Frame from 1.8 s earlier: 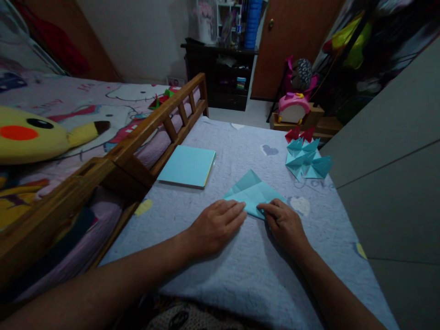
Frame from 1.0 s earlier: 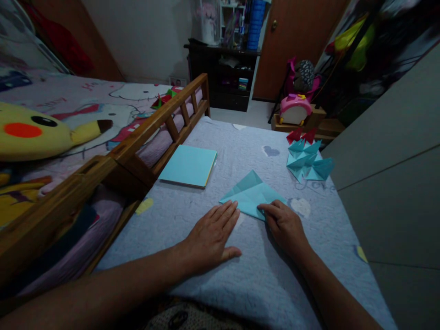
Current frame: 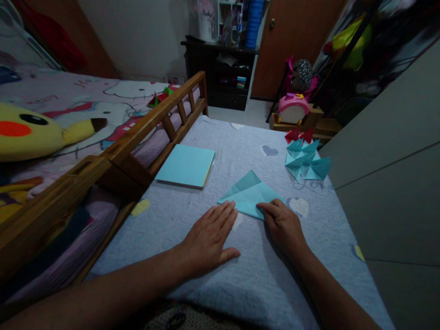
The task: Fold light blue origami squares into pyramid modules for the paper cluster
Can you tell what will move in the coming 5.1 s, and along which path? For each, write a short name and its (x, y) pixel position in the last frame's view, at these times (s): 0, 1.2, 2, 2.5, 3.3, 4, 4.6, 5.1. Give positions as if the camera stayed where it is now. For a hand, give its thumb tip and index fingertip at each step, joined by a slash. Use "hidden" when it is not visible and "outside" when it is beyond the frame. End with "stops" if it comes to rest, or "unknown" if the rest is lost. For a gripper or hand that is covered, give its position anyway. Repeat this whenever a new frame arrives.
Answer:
left hand: (235, 251)/(239, 214) (234, 248)/(239, 211) (236, 250)/(238, 215) (222, 218)/(228, 203) (219, 200)/(219, 203) (237, 248)/(242, 218) (232, 254)/(238, 214) (229, 248)/(235, 210)

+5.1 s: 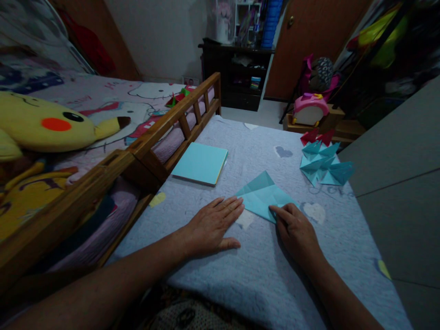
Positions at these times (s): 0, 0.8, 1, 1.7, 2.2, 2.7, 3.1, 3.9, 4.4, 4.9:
left hand: (238, 247)/(247, 210) (231, 201)/(233, 201) (232, 200)/(232, 202) (249, 233)/(256, 224) (248, 264)/(253, 218) (237, 244)/(244, 206) (231, 232)/(237, 202) (241, 248)/(248, 211) (245, 243)/(251, 213) (246, 245)/(253, 215)
right hand: (279, 216)/(268, 208) (279, 217)/(268, 209) (279, 216)/(268, 208) (273, 216)/(269, 207) (273, 216)/(269, 208) (273, 217)/(269, 208) (272, 218)/(266, 208) (266, 223)/(258, 209) (256, 232)/(260, 211) (258, 234)/(262, 212)

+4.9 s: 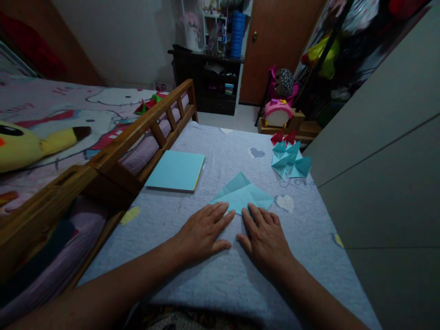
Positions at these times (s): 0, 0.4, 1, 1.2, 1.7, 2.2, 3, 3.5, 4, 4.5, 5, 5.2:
light blue creased origami sheet: (241, 194) (241, 195) (242, 195) (242, 196) (243, 197) (244, 197) (248, 201) (244, 198) (243, 199) (243, 197) stops
left hand: (228, 245)/(233, 215) (224, 240)/(225, 211) (217, 235)/(217, 209) (216, 235)/(217, 210) (213, 233)/(216, 210) (227, 220)/(235, 201) (219, 209)/(232, 210) (218, 209)/(227, 209) (224, 216)/(228, 213) (222, 213)/(224, 214) (220, 212)/(220, 213) (220, 213)/(220, 214)
right hand: (239, 232)/(241, 211) (228, 234)/(230, 209) (237, 239)/(237, 214) (247, 242)/(247, 218) (262, 242)/(261, 223) (260, 213)/(258, 189) (268, 221)/(254, 203) (257, 227)/(247, 212) (257, 222)/(249, 223) (257, 214)/(255, 216) (258, 207)/(259, 210) (256, 203)/(259, 209)

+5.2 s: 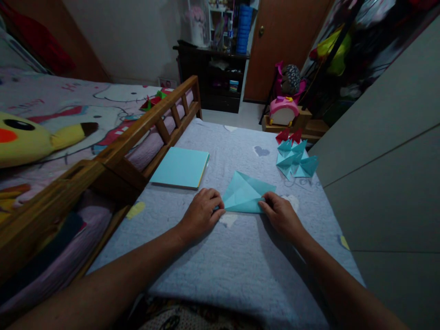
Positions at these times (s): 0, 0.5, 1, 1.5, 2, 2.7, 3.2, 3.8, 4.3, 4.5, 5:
left hand: (223, 210)/(223, 211) (220, 206)/(220, 209) (213, 204)/(216, 203) (232, 237)/(243, 219) (216, 205)/(217, 207) (222, 203)/(220, 206) stops
right hand: (260, 202)/(263, 208) (258, 202)/(259, 206) (255, 202)/(255, 206) (254, 203)/(256, 206) (254, 203)/(256, 207) (254, 203)/(254, 196) (255, 201)/(256, 196) stops

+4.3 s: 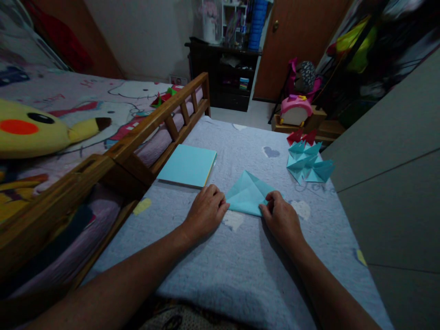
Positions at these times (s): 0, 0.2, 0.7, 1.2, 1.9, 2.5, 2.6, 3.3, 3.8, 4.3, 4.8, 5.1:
left hand: (227, 203)/(224, 207) (227, 203)/(224, 207) (227, 203)/(225, 207) (227, 203)/(224, 206) (235, 230)/(247, 226) (245, 258)/(251, 219) (244, 259)/(250, 218) (237, 258)/(243, 218) (234, 254)/(238, 215) (227, 234)/(233, 209) (221, 206)/(221, 207) (220, 203)/(221, 207)
right hand: (263, 205)/(265, 201) (263, 205)/(265, 201) (264, 204)/(265, 203) (263, 204)/(259, 209) (252, 206)/(258, 206) (254, 205)/(258, 207) (255, 205)/(258, 207) (254, 206)/(258, 206) (253, 209)/(249, 209) (247, 220)/(238, 209) (237, 229)/(235, 209) (231, 230)/(237, 220)

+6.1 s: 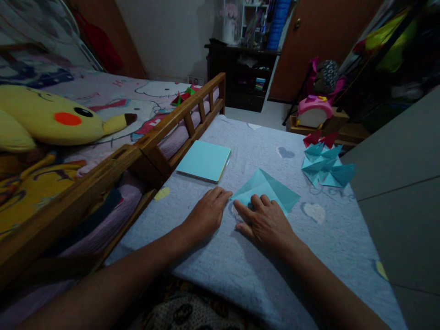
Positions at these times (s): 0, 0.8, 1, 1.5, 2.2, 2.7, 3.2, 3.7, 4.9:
left hand: (222, 204)/(235, 198) (227, 210)/(230, 205) (225, 212)/(228, 207) (229, 213)/(234, 202) (226, 213)/(230, 195) (230, 218)/(235, 201) (230, 218)/(232, 202) (229, 217)/(231, 202) (239, 218)/(252, 198)
right hand: (235, 225)/(235, 203) (235, 226)/(235, 202) (234, 227)/(234, 203) (233, 229)/(233, 202) (230, 229)/(231, 198) (235, 229)/(240, 204) (239, 235)/(240, 206) (265, 244)/(265, 215) (276, 215)/(279, 213)

